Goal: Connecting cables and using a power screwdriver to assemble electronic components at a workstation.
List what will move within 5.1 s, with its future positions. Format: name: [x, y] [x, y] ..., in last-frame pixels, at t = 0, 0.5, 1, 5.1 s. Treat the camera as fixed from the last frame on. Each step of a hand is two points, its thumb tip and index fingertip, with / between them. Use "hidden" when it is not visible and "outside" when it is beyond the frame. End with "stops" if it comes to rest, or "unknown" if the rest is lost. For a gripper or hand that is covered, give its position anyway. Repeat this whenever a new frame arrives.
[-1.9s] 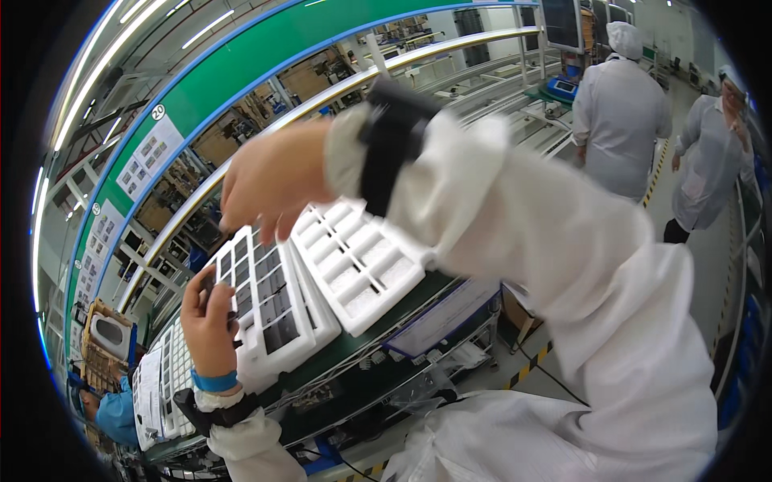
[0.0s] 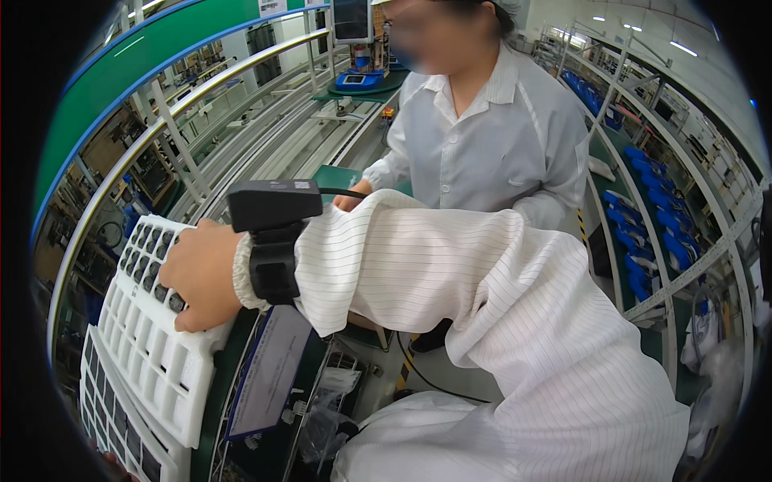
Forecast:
right hand: [188, 321]/[190, 285] [196, 318]/[198, 286] [195, 315]/[197, 291] [416, 346]/[419, 358]

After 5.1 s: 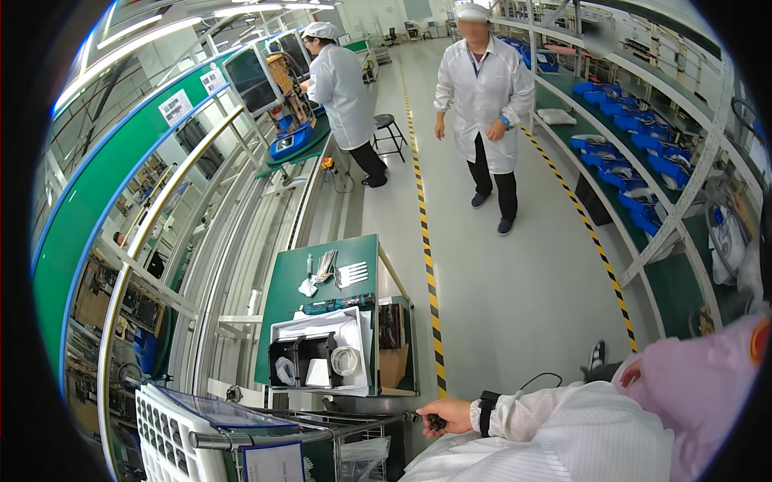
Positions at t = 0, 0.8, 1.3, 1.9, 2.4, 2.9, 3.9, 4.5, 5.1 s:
black ferrite clamp: [434, 421] [442, 423] [446, 422] [452, 417] [447, 422] [435, 428] hidden hidden hidden
right hand: [418, 411]/[425, 421] [425, 412]/[432, 421] [429, 411]/[436, 420] [437, 406]/[444, 415] [432, 415]/[436, 416] [421, 426]/[421, 428] outside outside unknown

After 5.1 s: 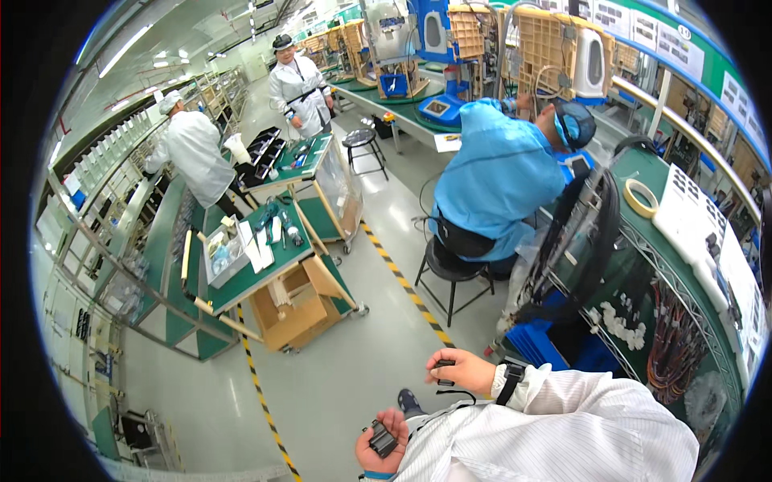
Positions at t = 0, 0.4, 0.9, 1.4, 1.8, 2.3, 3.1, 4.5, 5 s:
bunch of black ferrite clamps: [382, 439] [335, 316] [334, 234] [346, 185] [336, 156] [327, 157] [321, 131] [291, 165] [289, 165]
black ferrite clamp: [445, 371] [358, 294] [345, 214] hidden hidden hidden hidden [340, 123] [352, 128]
left hand: [369, 425]/[380, 414] [333, 312]/[347, 303] [328, 234]/[338, 229] [345, 185]/[354, 183] [336, 158]/[342, 156] [323, 161]/[327, 162] [316, 133]/[316, 136] [290, 168]/[286, 169] [281, 184]/[279, 184]
right hand: [435, 375]/[430, 371] [349, 293]/[346, 294] [342, 217]/[335, 215] [362, 172]/[360, 175] [357, 152]/[357, 156] [345, 104]/[347, 106] [325, 72]/[323, 73] [337, 124]/[339, 127] [346, 128]/[350, 132]

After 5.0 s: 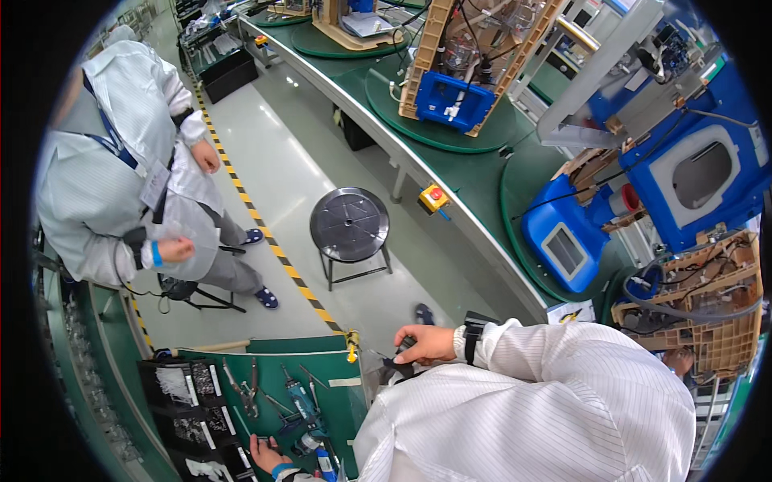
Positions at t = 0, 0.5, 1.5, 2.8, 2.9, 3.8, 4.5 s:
black ferrite clamp: [407, 346] [457, 313] [463, 300] [476, 281] [478, 279] [476, 290] [498, 305]
left hand: [261, 442]/[251, 435] [277, 451]/[268, 454] [278, 434]/[261, 438] [391, 385]/[387, 382] [323, 316]/[327, 301] [358, 355]/[366, 352] [361, 336]/[367, 337]
right hand: [396, 361]/[396, 348] [450, 327]/[448, 314] [458, 313]/[456, 301] [501, 290]/[499, 295] [464, 277]/[468, 278] [474, 266]/[465, 286] [503, 296]/[489, 294]

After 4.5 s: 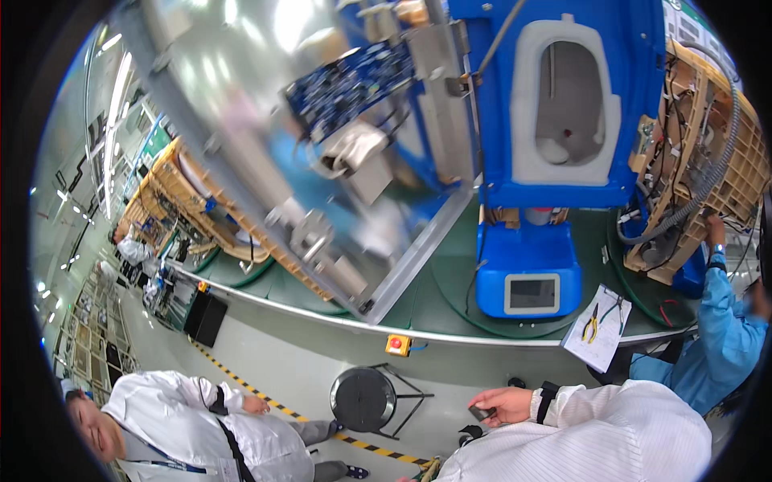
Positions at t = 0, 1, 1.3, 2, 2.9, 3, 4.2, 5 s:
black ferrite clamp: [481, 411] outside outside outside [365, 2] [365, 3] [364, 13] [370, 1]
left hand: [399, 481]/[407, 478] outside outside outside outside outside outside outside/[329, 5]
right hand: [480, 403]/[470, 407] outside outside outside outside/[345, 7] outside/[345, 9] [362, 12]/[356, 4] outside

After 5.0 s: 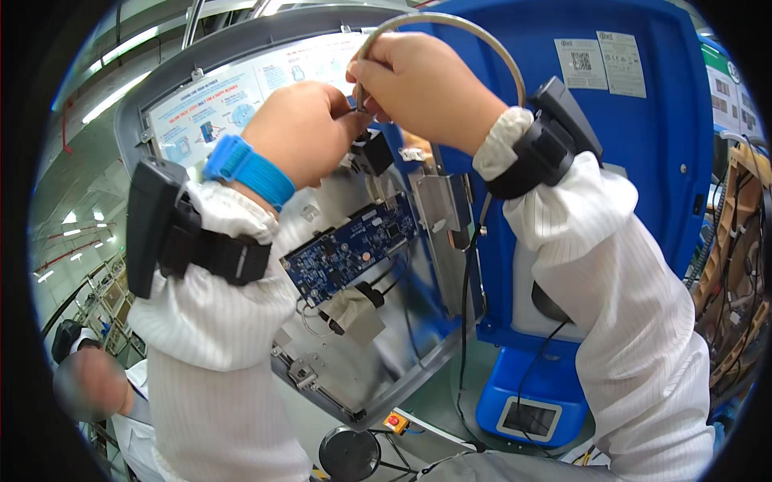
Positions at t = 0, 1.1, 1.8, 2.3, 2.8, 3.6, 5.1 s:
black ferrite clamp: [372, 153] [372, 153] [367, 155] [375, 163] [385, 172] [373, 148] [373, 148]
gray looped cable: [444, 19] [482, 200] [487, 199] [469, 226] [483, 168] [500, 77] [441, 69]
left hand: [366, 117]/[346, 133] [356, 111]/[344, 122] [371, 61]/[361, 59] unknown
right hand: [358, 73]/[364, 79] [370, 86]/[364, 86] [351, 130]/[360, 129] [348, 124]/[333, 119] [376, 109]/[378, 127] [368, 182]/[396, 176] [373, 180]/[399, 179]

